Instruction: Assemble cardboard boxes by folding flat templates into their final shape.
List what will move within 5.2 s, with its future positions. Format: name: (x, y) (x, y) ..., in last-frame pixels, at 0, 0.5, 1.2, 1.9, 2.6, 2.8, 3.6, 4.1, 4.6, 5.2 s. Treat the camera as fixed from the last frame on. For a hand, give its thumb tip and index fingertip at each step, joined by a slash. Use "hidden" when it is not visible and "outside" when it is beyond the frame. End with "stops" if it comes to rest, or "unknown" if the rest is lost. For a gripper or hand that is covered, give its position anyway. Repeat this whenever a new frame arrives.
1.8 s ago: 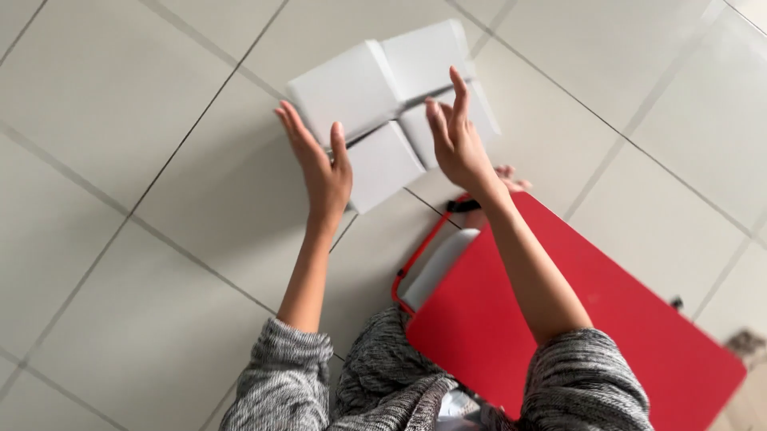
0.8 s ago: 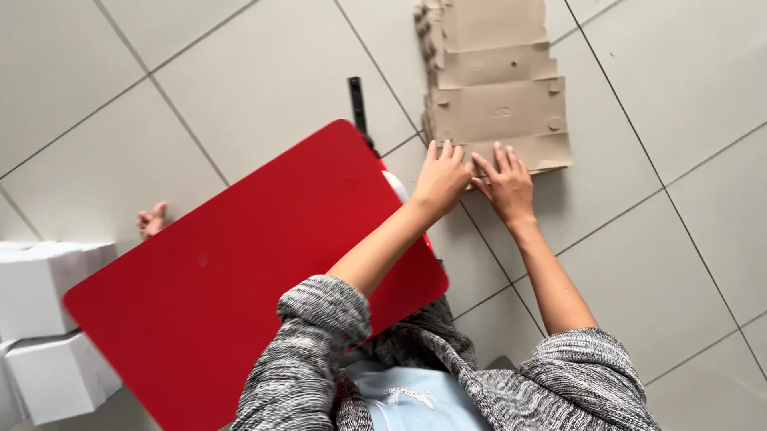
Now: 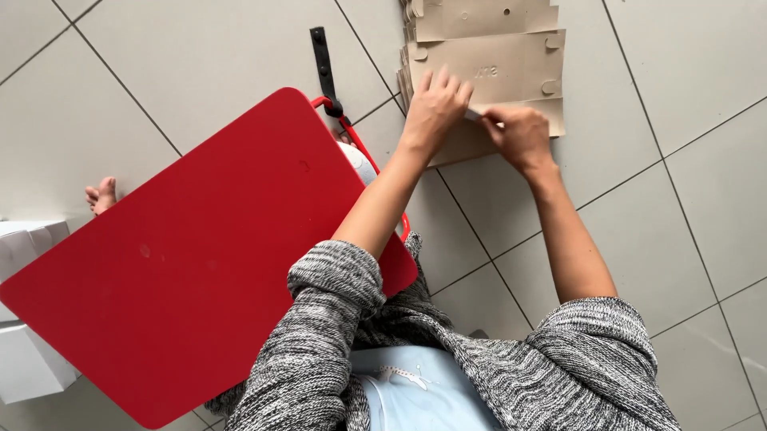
white and brown cardboard box template: (485, 54) (600, 47) (169, 260) (208, 238) (220, 249) (214, 262) (219, 234) (220, 236) (227, 243) (235, 243)
left hand: (453, 91)/(456, 98) (318, 167)/(322, 147) (229, 393)/(207, 363) (275, 337)/(245, 290) (278, 357)/(248, 321) (259, 359)/(255, 344) (192, 255)/(147, 226) (197, 254)/(150, 226) (193, 237)/(140, 211) (168, 209)/(162, 208)
right hand: (483, 118)/(484, 118) (658, 19)/(667, 2) (240, 338)/(235, 338) (280, 296)/(246, 276) (313, 327)/(271, 304) (302, 343)/(279, 327) (253, 229)/(243, 186) (182, 217)/(157, 158) (221, 207)/(209, 165) (239, 191)/(207, 147)

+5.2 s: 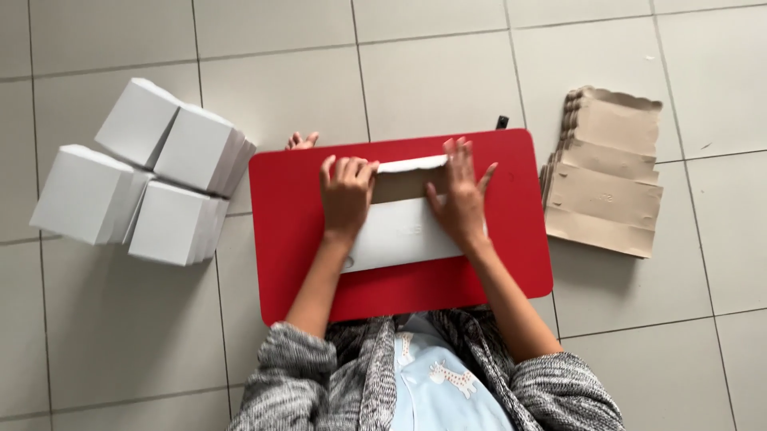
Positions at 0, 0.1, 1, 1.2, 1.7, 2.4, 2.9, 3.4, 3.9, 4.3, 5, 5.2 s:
white and brown cardboard box template: (405, 215) (404, 214) (366, 179) (369, 175) (362, 175) (369, 175) (416, 202) (401, 199) (399, 200) (391, 198) (372, 199) (364, 182)
left hand: (377, 170)/(373, 167) (375, 166)/(374, 162) (446, 235)/(428, 214) (437, 230)/(420, 227) (422, 225)/(430, 222) (436, 238)/(438, 220) (347, 266)/(357, 272) (414, 257)/(398, 188) (399, 238)/(402, 212) (408, 252)/(415, 196) (404, 313)/(406, 217) (369, 254)/(372, 207)
right hand: (431, 183)/(448, 143) (436, 181)/(466, 136) (442, 208)/(448, 211) (443, 215)/(452, 212) (433, 225)/(441, 228) (429, 225)/(443, 225) (506, 146)/(488, 146) (442, 193)/(442, 197) (426, 212)/(437, 214) (428, 208)/(435, 217) (416, 272)/(416, 238) (368, 285)/(370, 275)

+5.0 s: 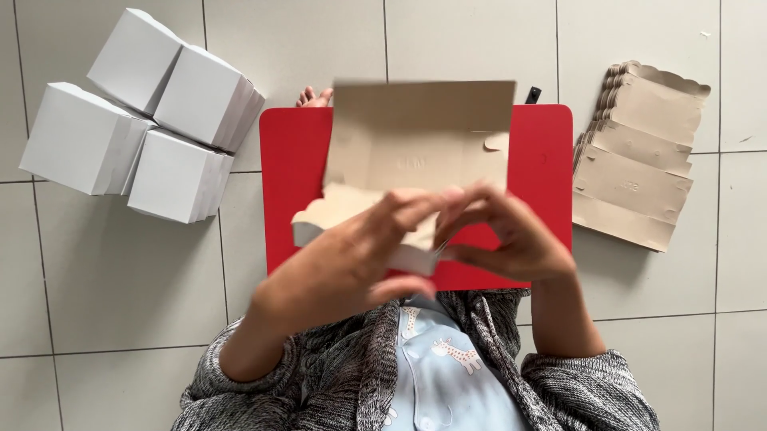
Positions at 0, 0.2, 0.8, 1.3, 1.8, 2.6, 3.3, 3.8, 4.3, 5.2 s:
white and brown cardboard box template: (407, 174) (392, 150) (393, 145) (410, 153) (385, 183) (408, 179) (401, 172) (396, 171) (396, 152) (392, 177)
left hand: (435, 303)/(451, 200) (393, 231)/(399, 179) (438, 212)/(422, 183) (437, 220)/(446, 201) (441, 234)/(433, 245) (433, 218)/(444, 219) (440, 226)/(442, 208) (440, 247)/(438, 213) (425, 218)/(430, 194) (440, 241)/(431, 208)
right hand: (446, 256)/(450, 220) (387, 262)/(389, 252) (505, 136)/(519, 130) (501, 155)/(508, 174) (426, 245)/(436, 242) (461, 225)/(466, 226) (447, 216)/(451, 214) (467, 211)/(478, 207) (447, 218)/(448, 222) (429, 235)/(464, 223)

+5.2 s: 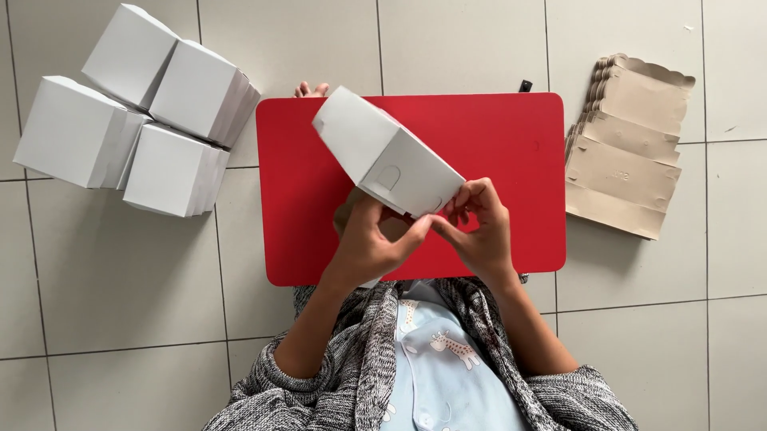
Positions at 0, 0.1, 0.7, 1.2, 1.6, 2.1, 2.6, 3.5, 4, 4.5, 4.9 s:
white and brown cardboard box template: (386, 162) (361, 148) (417, 197) (430, 196) (437, 203) (428, 198) (424, 194) (412, 201) (408, 199) (409, 198) (416, 190)
left hand: (434, 222)/(425, 190) (427, 211)/(414, 193) (428, 245)/(448, 221) (483, 269)/(477, 264) (463, 245)/(453, 250) (445, 201)/(446, 202) (418, 182)/(419, 186) (435, 193)/(447, 194) (437, 190)/(445, 186) (429, 220)/(432, 212) (428, 216)/(430, 196)
right hand: (423, 219)/(458, 206) (429, 219)/(458, 197) (513, 253)/(479, 148) (508, 198)/(500, 155) (522, 187)/(503, 150) (475, 213)/(494, 156) (495, 193)/(490, 152) (441, 190)/(442, 188) (443, 188)/(441, 186) (437, 189)/(435, 180) (438, 194)/(426, 178)

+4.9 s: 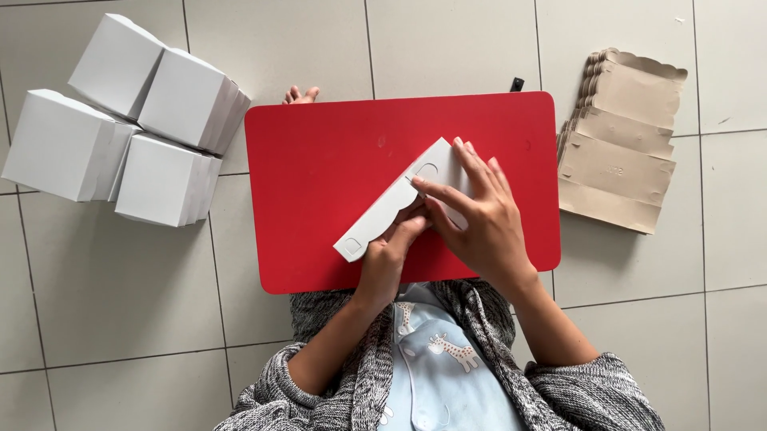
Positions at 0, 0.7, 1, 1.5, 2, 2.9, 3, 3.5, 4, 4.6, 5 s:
white and brown cardboard box template: (407, 194) (407, 197) (400, 208) (416, 185) (415, 173) (414, 156) (419, 153) (447, 208) (459, 184) (458, 168) (406, 180)
left hand: (421, 219)/(423, 198) (443, 220)/(444, 207) (427, 211)/(436, 209) (436, 187)/(442, 183) (436, 184)/(431, 173) (432, 198)/(422, 171) (456, 258)/(446, 196) (349, 202)/(379, 194) (418, 193)/(416, 159) (445, 182)/(402, 116) (414, 234)/(421, 170)
right hand: (429, 197)/(416, 182) (429, 207)/(425, 176) (424, 218)/(419, 184) (449, 201)/(455, 199) (445, 191)/(452, 196) (444, 204)/(458, 173) (472, 181)/(483, 158) (496, 152)/(496, 152) (444, 291)/(447, 193) (439, 269)/(448, 170) (440, 188)/(468, 155)

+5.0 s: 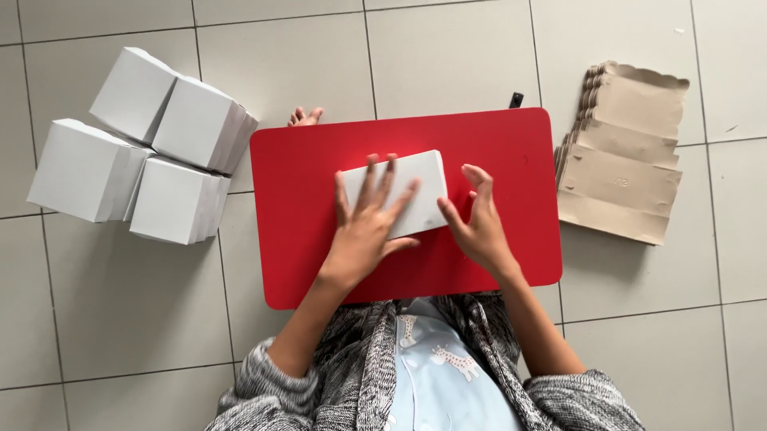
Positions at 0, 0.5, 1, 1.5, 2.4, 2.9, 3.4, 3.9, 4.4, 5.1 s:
white and brown cardboard box template: (395, 195) (345, 206) outside outside outside outside hidden hidden hidden hidden
flat brown cardboard box template: (626, 153) (626, 153) (626, 153) (626, 153) (626, 153) (626, 153) (582, 142) (590, 137) (597, 133) (689, 147)
left hand: (414, 245)/(419, 183) (354, 224)/(335, 199) (209, 141)/(121, 128) (63, 91)/(30, 88) (333, 114)/(334, 83) (485, 178)/(502, 145) (499, 209)/(510, 205) (542, 207)/(554, 208) (531, 222)/(549, 223) (501, 240)/(523, 211)
right hand: (439, 201)/(466, 168) (444, 213)/(435, 191) (221, 70)/(214, 58) (101, 17)/(105, 13) (400, 80)/(419, 53) (539, 188)/(550, 170) (541, 215)/(550, 201) (558, 204)/(561, 200) (571, 187)/(569, 188) outside

